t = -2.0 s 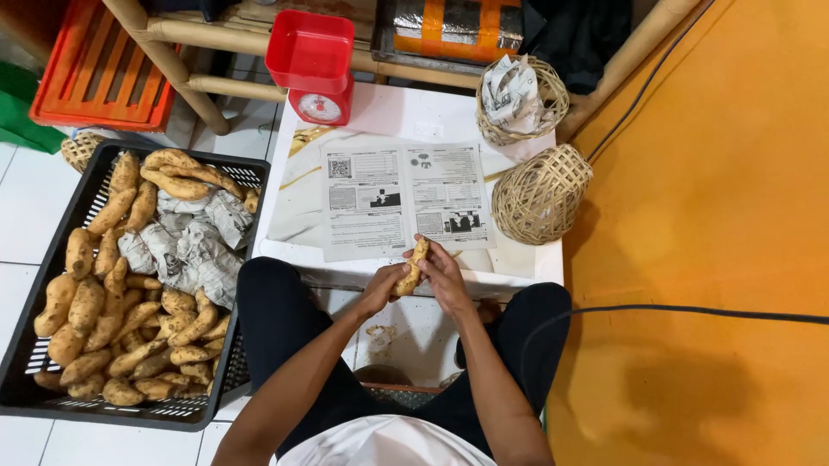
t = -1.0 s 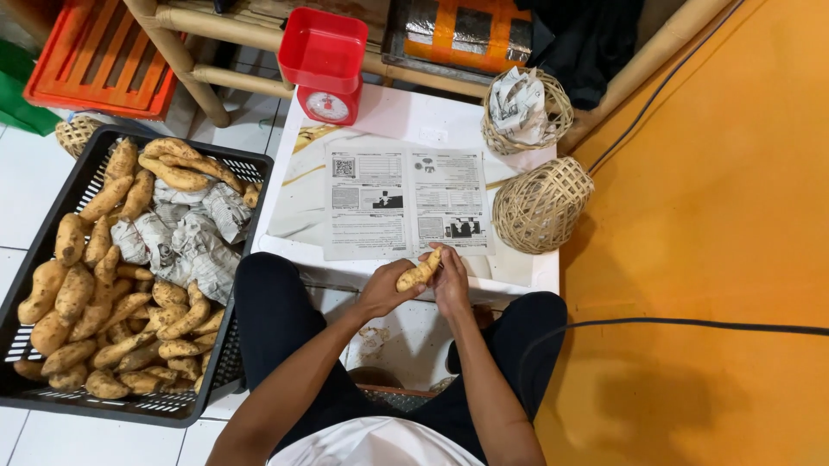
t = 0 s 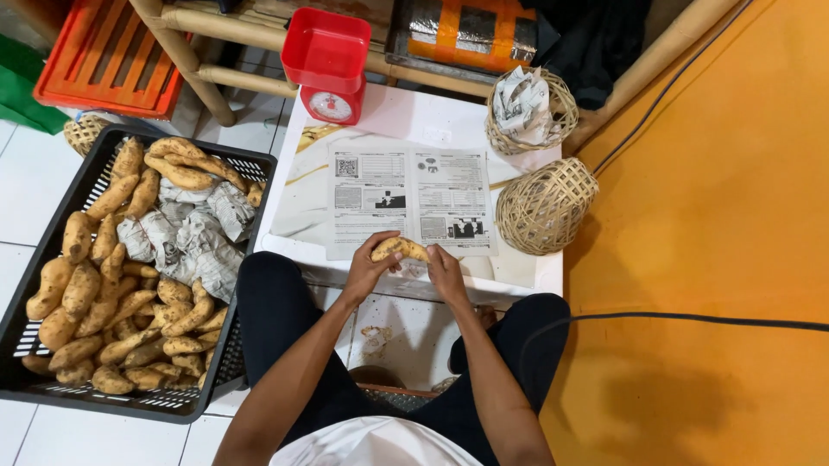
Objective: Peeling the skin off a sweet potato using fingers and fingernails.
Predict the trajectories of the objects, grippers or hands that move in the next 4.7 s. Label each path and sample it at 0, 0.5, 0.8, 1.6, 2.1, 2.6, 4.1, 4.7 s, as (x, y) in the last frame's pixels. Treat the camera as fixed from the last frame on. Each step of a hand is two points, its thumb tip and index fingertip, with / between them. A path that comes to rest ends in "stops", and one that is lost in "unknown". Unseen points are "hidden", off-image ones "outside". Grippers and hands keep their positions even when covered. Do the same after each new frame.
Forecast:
curved yellow-brown sweet potato: (400, 246) (398, 247) (407, 249) (412, 255) (409, 254) (413, 258) (408, 258) (402, 253)
left hand: (401, 254)/(397, 232) (397, 253)/(398, 233) (400, 254)/(398, 239) (412, 269)/(408, 241) (413, 268)/(409, 240) (412, 272)/(414, 246) (409, 271)/(408, 244) (400, 257)/(399, 241)
right hand: (432, 247)/(423, 263) (432, 251)/(417, 255) (430, 257)/(426, 245) (418, 259)/(426, 246) (427, 256)/(423, 244) (421, 265)/(424, 250) (420, 268)/(418, 255) (418, 259)/(413, 243)

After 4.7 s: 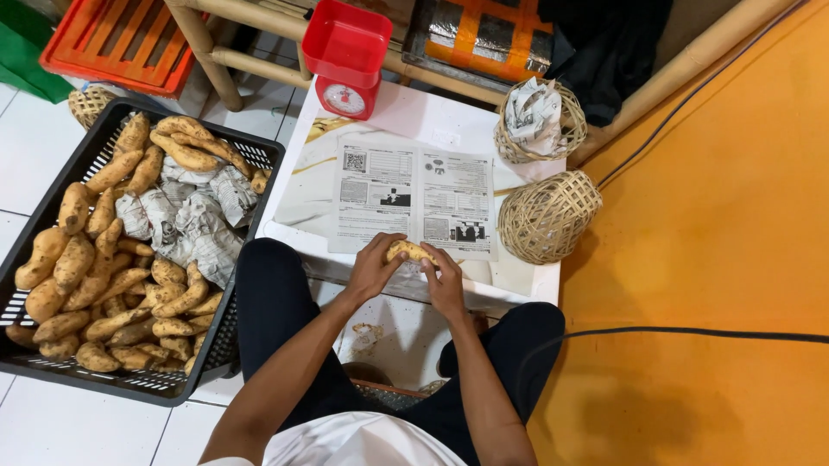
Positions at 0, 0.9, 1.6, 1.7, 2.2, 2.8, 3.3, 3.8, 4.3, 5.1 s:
left hand: (406, 254)/(406, 238) (400, 261)/(400, 247) (400, 259)/(400, 248) (400, 259)/(400, 248) (404, 258)/(401, 247) (402, 259)/(402, 251) (404, 253)/(402, 249) (412, 264)/(413, 242) (403, 252)/(411, 241) (410, 259)/(415, 256)
right hand: (424, 257)/(419, 241) (417, 262)/(415, 246) (417, 261)/(415, 246) (416, 262)/(414, 248) (417, 259)/(415, 244) (409, 264)/(409, 245) (410, 262)/(413, 243) (441, 250)/(429, 242) (451, 247)/(437, 236) (443, 245)/(434, 238)

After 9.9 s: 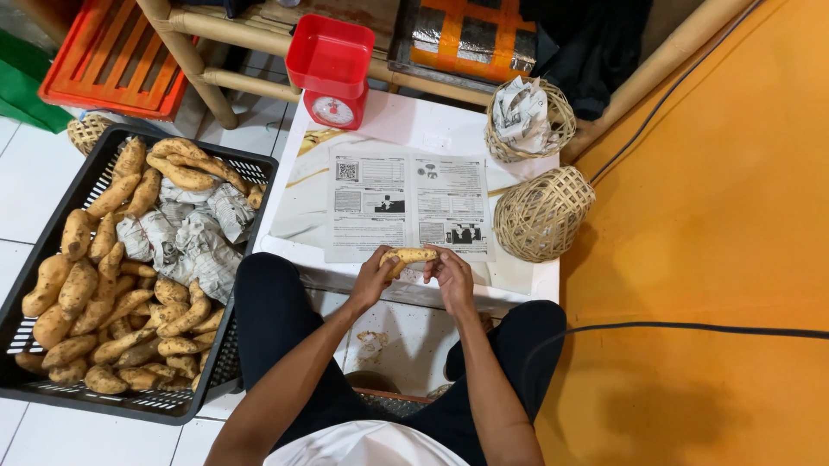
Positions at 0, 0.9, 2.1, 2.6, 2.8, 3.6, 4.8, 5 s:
curved yellow-brown sweet potato: (408, 255) (407, 257) (412, 261) (421, 269) (421, 266) (415, 257) (421, 268) (425, 269)
left hand: (398, 256)/(399, 257) (401, 258)/(398, 249) (407, 267)/(400, 251) (417, 282)/(412, 259) (417, 281)/(411, 256) (408, 268)/(403, 252) (416, 282)/(412, 258) (416, 285)/(415, 262)

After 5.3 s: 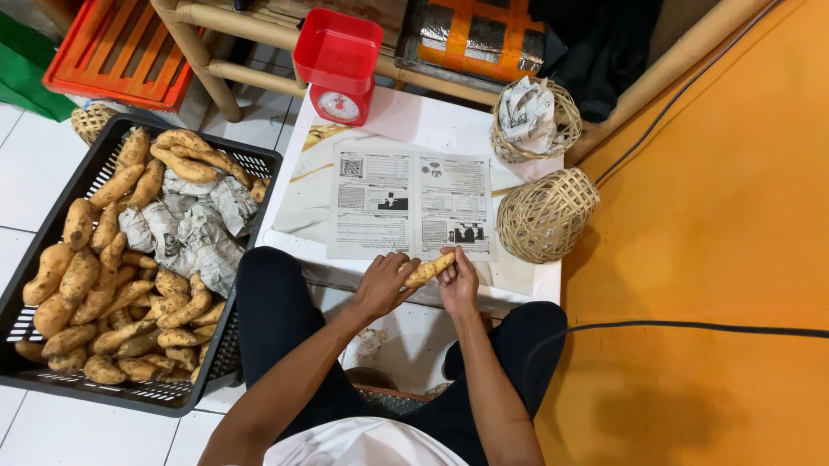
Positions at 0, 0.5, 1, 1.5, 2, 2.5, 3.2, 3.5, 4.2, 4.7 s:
curved yellow-brown sweet potato: (429, 269) (420, 267) (418, 269) (422, 269) (410, 262) (419, 269) (415, 272) (406, 268) (379, 261) (401, 269)
left hand: (415, 283)/(418, 262) (410, 283)/(412, 261) (413, 283)/(411, 262) (418, 287)/(412, 264) (405, 264)/(398, 263) (416, 280)/(411, 273) (399, 262)/(402, 270) (395, 253)/(394, 257) (366, 232)/(368, 231) (397, 253)/(397, 253)
right hand: (461, 247)/(443, 248) (447, 247)/(437, 239) (437, 250)/(434, 242) (453, 242)/(432, 249) (408, 268)/(414, 253) (432, 251)/(425, 257) (420, 258)/(423, 255) (419, 264)/(417, 255) (401, 270)/(393, 261) (422, 262)/(408, 271)

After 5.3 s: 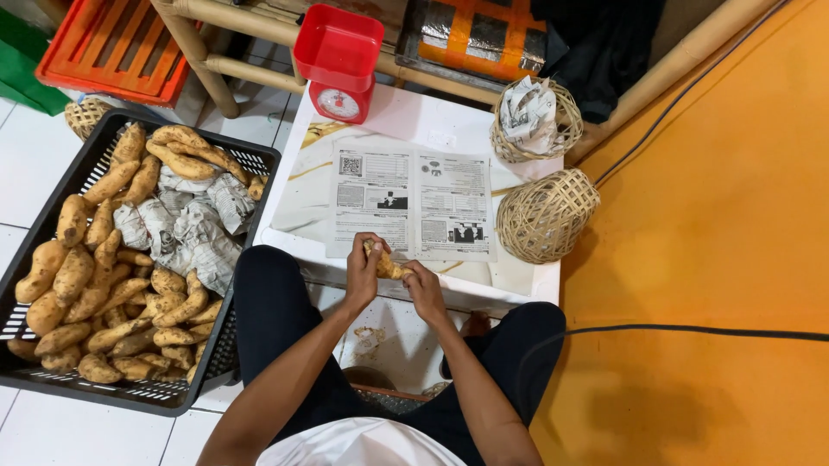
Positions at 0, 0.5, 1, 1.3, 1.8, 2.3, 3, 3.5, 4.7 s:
curved yellow-brown sweet potato: (387, 265) (389, 268) (388, 255) (390, 258) (391, 261) (387, 259) (384, 249) (380, 250) (390, 252)
left hand: (377, 243)/(379, 243) (384, 246)/(389, 242) (403, 265)/(386, 237) (401, 271)/(392, 239) (397, 264)/(386, 232) (382, 246)/(382, 233) (395, 251)/(373, 225) (396, 250)/(368, 230) (401, 260)/(383, 231)
right hand: (407, 274)/(399, 273) (408, 277)/(398, 281) (409, 272)/(401, 277) (410, 273)/(402, 278) (407, 281)/(396, 278) (402, 277)/(398, 280) (415, 267)/(405, 254) (418, 264)/(408, 252) (417, 268)/(408, 261)

